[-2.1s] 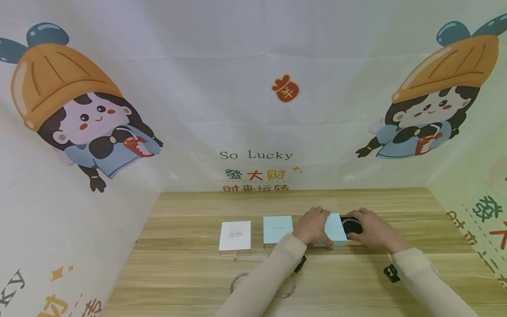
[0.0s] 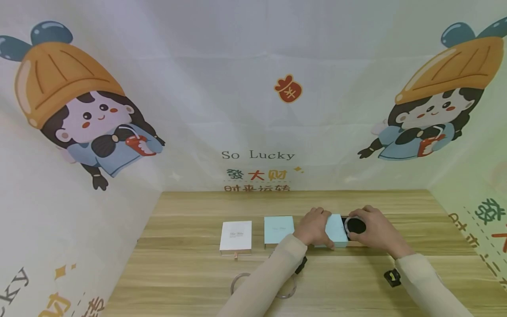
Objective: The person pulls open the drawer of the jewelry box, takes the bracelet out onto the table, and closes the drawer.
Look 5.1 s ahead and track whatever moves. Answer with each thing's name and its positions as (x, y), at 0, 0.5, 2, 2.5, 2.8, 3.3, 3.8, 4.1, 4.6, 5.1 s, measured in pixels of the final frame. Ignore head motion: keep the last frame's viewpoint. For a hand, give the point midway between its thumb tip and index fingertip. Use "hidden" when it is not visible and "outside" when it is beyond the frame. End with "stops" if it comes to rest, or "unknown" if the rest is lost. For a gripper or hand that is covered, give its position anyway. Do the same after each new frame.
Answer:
translucent bangle bracelet: (356, 225) (350, 243) (338, 281) stops
right hand: (335, 222) (331, 235) (318, 273) (328, 256) (334, 240) (344, 212) (355, 209) (356, 215) (358, 223) (353, 224)

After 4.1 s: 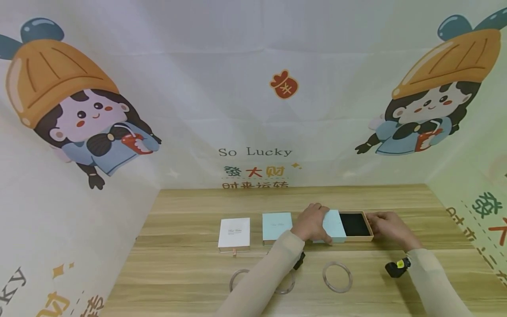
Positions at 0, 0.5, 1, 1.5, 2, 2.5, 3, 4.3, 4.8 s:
right hand: (354, 211) (356, 219) (351, 220) (346, 220) (333, 221) (330, 221) (331, 207) (328, 217) (331, 224)

